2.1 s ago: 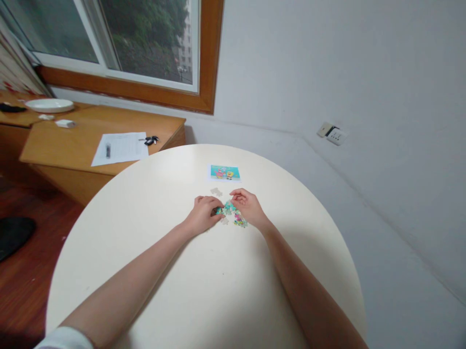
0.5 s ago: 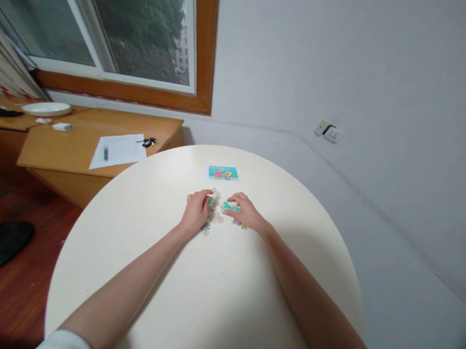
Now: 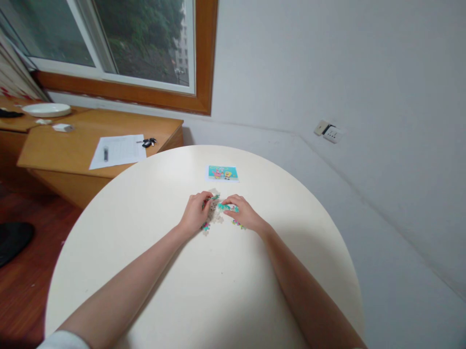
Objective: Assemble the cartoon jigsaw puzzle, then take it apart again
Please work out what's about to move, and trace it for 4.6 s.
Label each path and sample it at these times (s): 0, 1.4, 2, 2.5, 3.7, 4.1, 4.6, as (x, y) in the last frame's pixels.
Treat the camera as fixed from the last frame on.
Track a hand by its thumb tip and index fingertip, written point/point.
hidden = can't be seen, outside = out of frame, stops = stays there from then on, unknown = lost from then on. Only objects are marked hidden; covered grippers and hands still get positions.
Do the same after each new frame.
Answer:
left hand: (210, 201)/(214, 199) (212, 203)/(207, 207) (202, 205)/(212, 196) (205, 203)/(213, 196) (210, 201)/(213, 200) (218, 204)/(216, 206) (220, 204)/(217, 211)
right hand: (225, 212)/(222, 206) (236, 200)/(234, 190) (240, 197)/(241, 194) (241, 195)/(240, 193) (238, 196)/(238, 198) (227, 199)/(230, 199) (220, 200)/(222, 205)

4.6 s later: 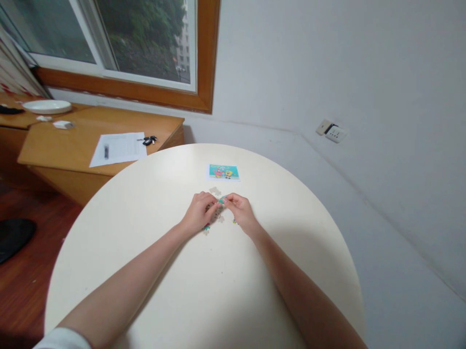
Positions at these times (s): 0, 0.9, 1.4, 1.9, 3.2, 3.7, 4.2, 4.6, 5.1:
cartoon jigsaw puzzle pieces: (221, 207) (230, 209) (226, 209) (220, 209) (216, 210) (212, 211) (215, 217) stops
left hand: (221, 203)/(218, 210) (219, 206)/(213, 216) (223, 215)/(220, 198) (216, 209)/(213, 213) (195, 189)/(193, 184) (196, 189)/(197, 189) (200, 191)/(201, 192) stops
right hand: (221, 199)/(223, 204) (232, 197)/(234, 204) (228, 224)/(230, 208) (228, 207)/(223, 205) (198, 235)/(194, 224) (216, 217)/(206, 213) (229, 203)/(226, 203) (235, 199)/(233, 208) (234, 202)/(233, 199)

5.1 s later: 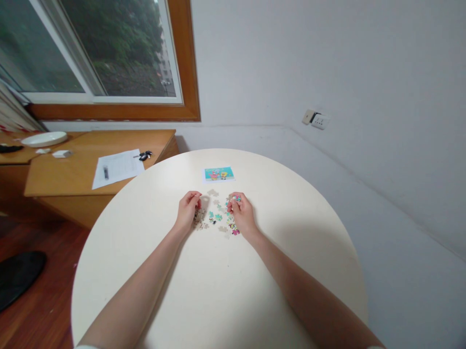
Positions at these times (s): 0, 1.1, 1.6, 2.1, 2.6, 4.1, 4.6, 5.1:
left hand: (200, 195)/(201, 197) (199, 195)/(201, 197) (196, 196)/(197, 200) (196, 196)/(198, 199) (196, 196)/(198, 199) (195, 197)/(198, 200) (217, 227)/(208, 198) (219, 216)/(220, 212)
right hand: (231, 200)/(230, 198) (229, 201)/(235, 215) (230, 201)/(238, 213) (224, 215)/(228, 209) (227, 215)/(226, 213) (228, 204)/(230, 201) (230, 237)/(234, 201) (223, 213)/(222, 208)

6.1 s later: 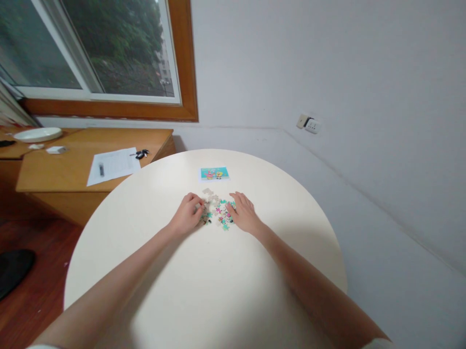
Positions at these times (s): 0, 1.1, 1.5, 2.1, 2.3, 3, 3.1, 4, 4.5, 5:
cartoon jigsaw puzzle pieces: (218, 211) (218, 207) (218, 208) (223, 208) (223, 208) (220, 202) (219, 202) (219, 203) (217, 207) (217, 208)
left hand: (203, 206)/(205, 207) (210, 201)/(213, 204) (209, 199)/(207, 206) (215, 209)/(220, 208) (213, 207)/(219, 206) (212, 206)/(211, 194) (211, 205)/(206, 192) (210, 203)/(214, 201) (213, 206)/(219, 203) (211, 204)/(218, 203)
right hand: (227, 205)/(228, 195) (224, 197)/(220, 196) (225, 216)/(222, 207) (232, 196)/(231, 192) (232, 195)/(232, 192) (227, 204)/(225, 202) (228, 203)/(226, 202) (223, 199)/(218, 195) (220, 203)/(215, 199) (219, 203)/(217, 203)

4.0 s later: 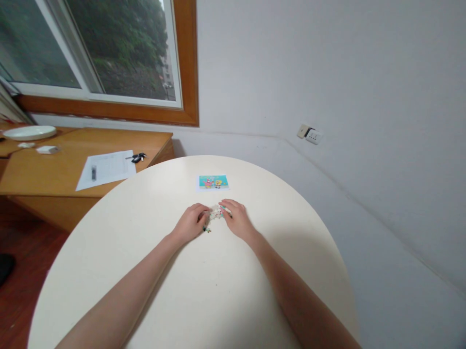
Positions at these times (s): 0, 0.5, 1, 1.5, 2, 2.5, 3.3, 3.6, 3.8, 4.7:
cartoon jigsaw puzzle pieces: (216, 214) (214, 219) (214, 220) (214, 219) (214, 219) (214, 218) (212, 219) (212, 219) (210, 219) (208, 221)
left hand: (207, 215)/(212, 212) (210, 218)/(216, 215) (208, 216)/(216, 215) (209, 214)/(213, 214) (212, 213)/(214, 215) (213, 213)/(214, 214) (214, 211)/(214, 214) (213, 211)/(214, 215) (207, 208)/(209, 212) (207, 239)/(200, 213)
right hand: (221, 210)/(216, 206) (217, 215)/(212, 210) (217, 215)/(214, 215) (217, 213)/(215, 213) (217, 212)/(215, 212) (218, 211)/(215, 211) (214, 216)/(214, 218) (213, 216)/(214, 220) (215, 217)/(215, 222) (218, 232)/(223, 207)

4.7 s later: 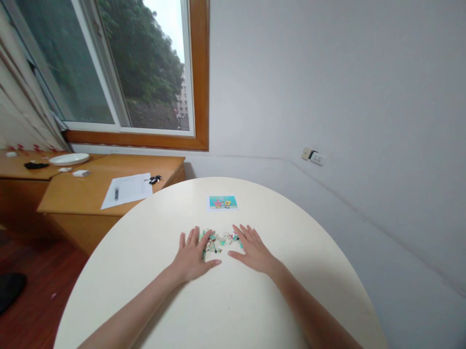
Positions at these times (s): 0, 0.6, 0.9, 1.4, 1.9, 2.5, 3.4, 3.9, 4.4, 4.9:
left hand: (219, 259)/(211, 232) (216, 238)/(224, 237) (218, 231)/(223, 225) (221, 259)/(214, 238) (215, 235)/(220, 228) (210, 255)/(211, 231) (203, 227)/(213, 224) (203, 227)/(215, 214) (193, 262)/(195, 254) (199, 272)/(202, 254)
right hand: (229, 253)/(233, 227) (228, 238)/(220, 234) (233, 230)/(223, 225) (227, 260)/(229, 238) (223, 241)/(216, 225) (216, 260)/(219, 235) (226, 228)/(222, 231) (229, 229)/(216, 212) (236, 272)/(229, 277) (239, 268)/(228, 256)

